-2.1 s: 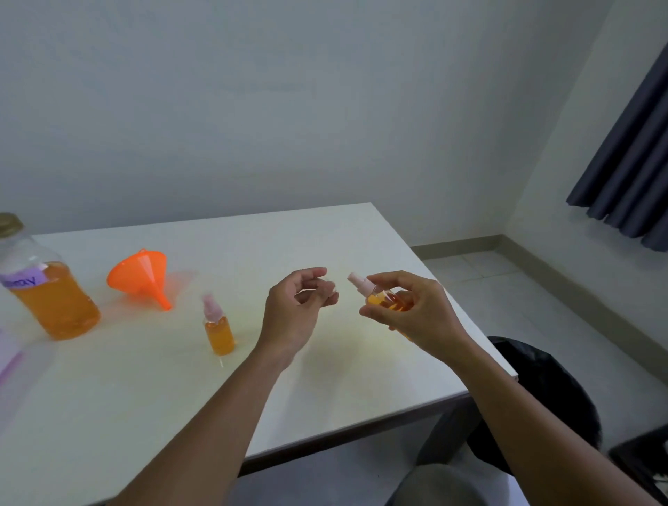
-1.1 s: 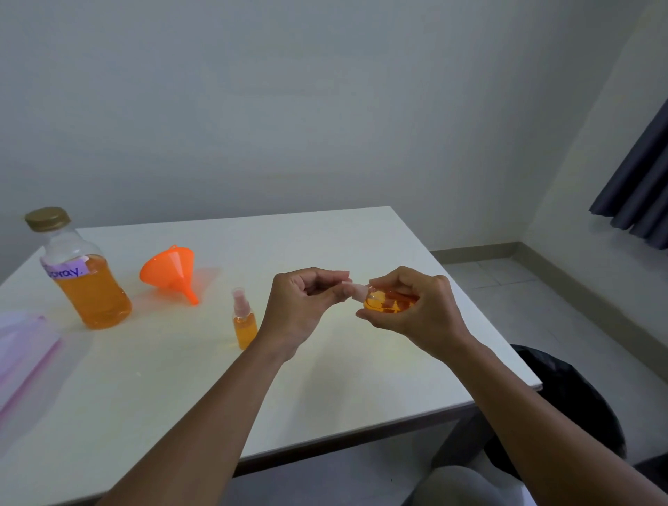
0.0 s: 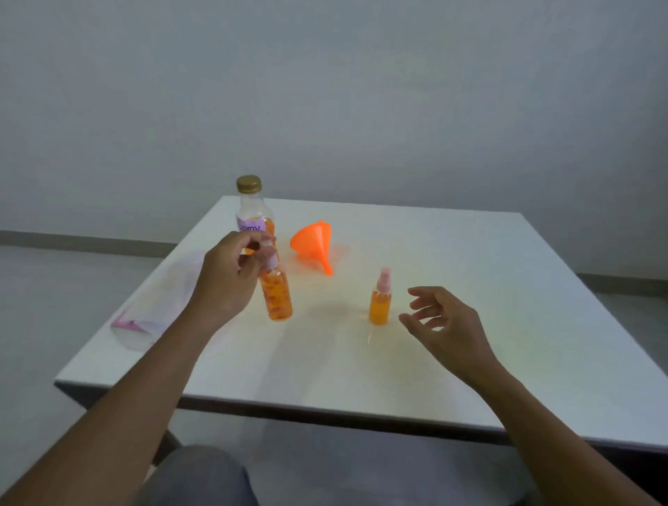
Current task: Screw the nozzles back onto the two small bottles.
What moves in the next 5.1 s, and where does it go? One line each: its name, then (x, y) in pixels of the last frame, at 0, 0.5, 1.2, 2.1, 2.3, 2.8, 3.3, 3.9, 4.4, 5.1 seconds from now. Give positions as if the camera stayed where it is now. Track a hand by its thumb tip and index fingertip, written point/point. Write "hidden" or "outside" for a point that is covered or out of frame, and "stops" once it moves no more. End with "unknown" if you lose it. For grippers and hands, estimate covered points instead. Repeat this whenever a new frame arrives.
small spray bottle with white nozzle: (274, 287) (248, 277) stops
smaller spray bottle with pink nozzle: (381, 299) (379, 296) (416, 306) (470, 307) (491, 307) (488, 295) (500, 291) (512, 284) (495, 289) (476, 299)
left hand: (267, 245)/(273, 243) (246, 247)/(243, 241) (411, 275)/(416, 258) (450, 258)/(452, 270) (425, 220)/(424, 231) (385, 296)/(385, 301) (379, 304)/(379, 305) (381, 308)/(382, 307) (382, 308)/(382, 307) (420, 264)/(419, 268)
right hand: (400, 320)/(411, 292) (368, 311)/(384, 301) (405, 324)/(413, 304) (455, 304)/(459, 297) (473, 301)/(476, 290) (479, 285)/(487, 261) (469, 290)/(492, 261) (494, 282)/(504, 243) (485, 287)/(482, 261) (449, 306)/(467, 278)

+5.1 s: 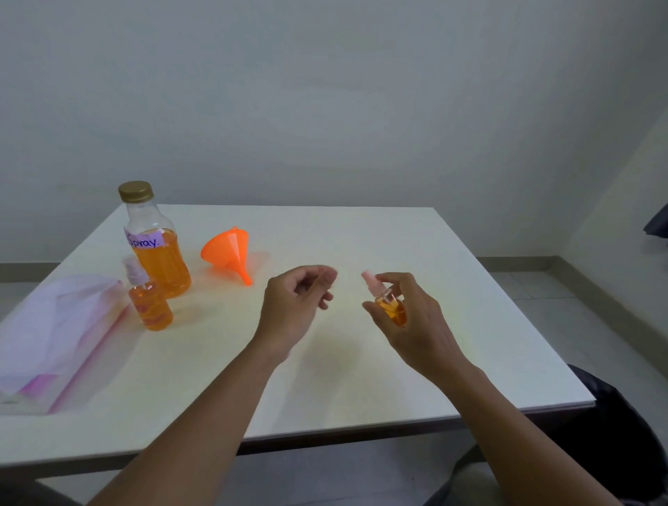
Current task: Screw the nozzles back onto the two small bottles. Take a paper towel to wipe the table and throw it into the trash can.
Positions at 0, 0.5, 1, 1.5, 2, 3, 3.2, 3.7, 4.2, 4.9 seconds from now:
smaller spray bottle with pink nozzle: (386, 299) (388, 299) (379, 299) (197, 313) (128, 341) (130, 333) stops
white paper towel: (61, 320) (61, 320) (61, 320) (61, 320) (61, 320) (99, 314) (100, 310) (99, 298) (183, 220) (386, 316)
left hand: (334, 268)/(335, 272) (371, 269)/(372, 272) (352, 267)/(354, 264) (181, 281)/(187, 267) (115, 311)/(118, 295) outside outside outside (44, 242)/(61, 223) (262, 331)/(260, 306)
right hand: (366, 307)/(380, 277) (370, 307)/(382, 280) (356, 317)/(373, 272) (311, 353)/(310, 330) (298, 359)/(293, 344) (42, 357)/(12, 319) (52, 335)/(22, 310) (33, 280)/(14, 287) (148, 226)/(123, 216) (338, 321)/(334, 312)

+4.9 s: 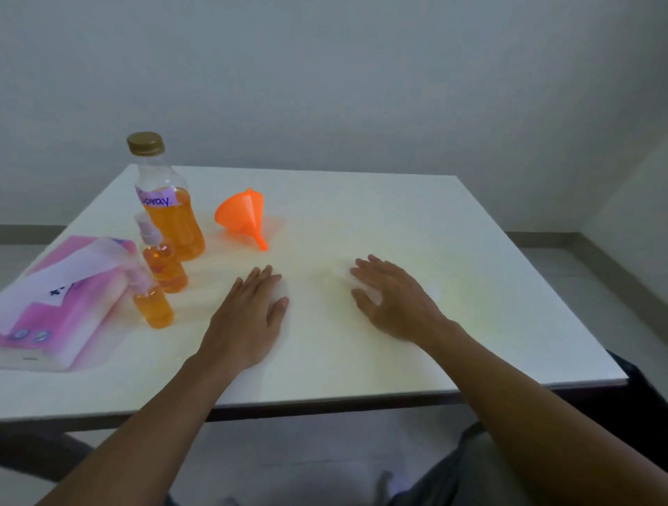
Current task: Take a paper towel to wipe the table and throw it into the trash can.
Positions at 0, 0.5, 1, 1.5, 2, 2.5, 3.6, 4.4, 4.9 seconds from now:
white paper towel: (402, 287) (353, 283) (398, 238) (351, 263) (358, 230) (406, 250) (349, 248) (384, 227) (360, 267)
left hand: (281, 296)/(278, 271) (280, 294)/(278, 270) (282, 294)/(278, 269) (280, 294)/(276, 268) (281, 294)/(275, 267) (281, 293)/(274, 266) (253, 303)/(249, 275) stops
right hand: (360, 289)/(354, 279) (363, 280)/(335, 265) (422, 262)/(394, 239) (390, 281)/(352, 256) (368, 244)/(358, 228) (431, 256)/(406, 236) (358, 256)/(346, 264) (390, 239)/(381, 241) (384, 273)/(370, 266)

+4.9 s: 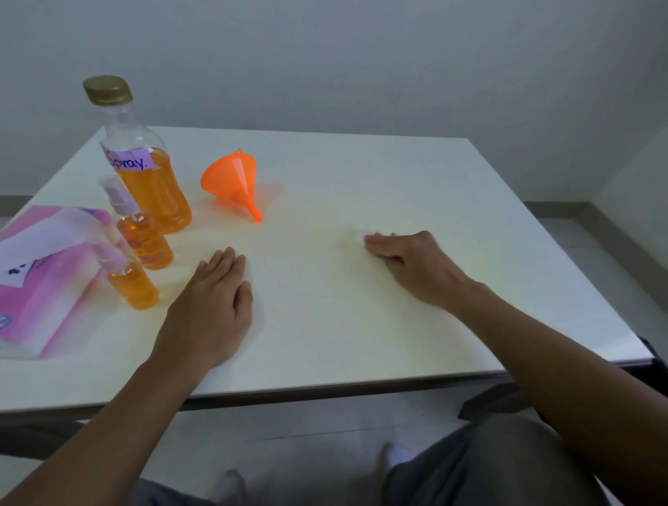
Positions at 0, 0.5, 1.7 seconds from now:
white paper towel: (363, 239) (331, 215) outside
left hand: (243, 279)/(239, 248) (243, 280)/(239, 250) (567, 325)/(552, 289)
right hand: (393, 246)/(377, 238) (352, 232)/(332, 235) outside

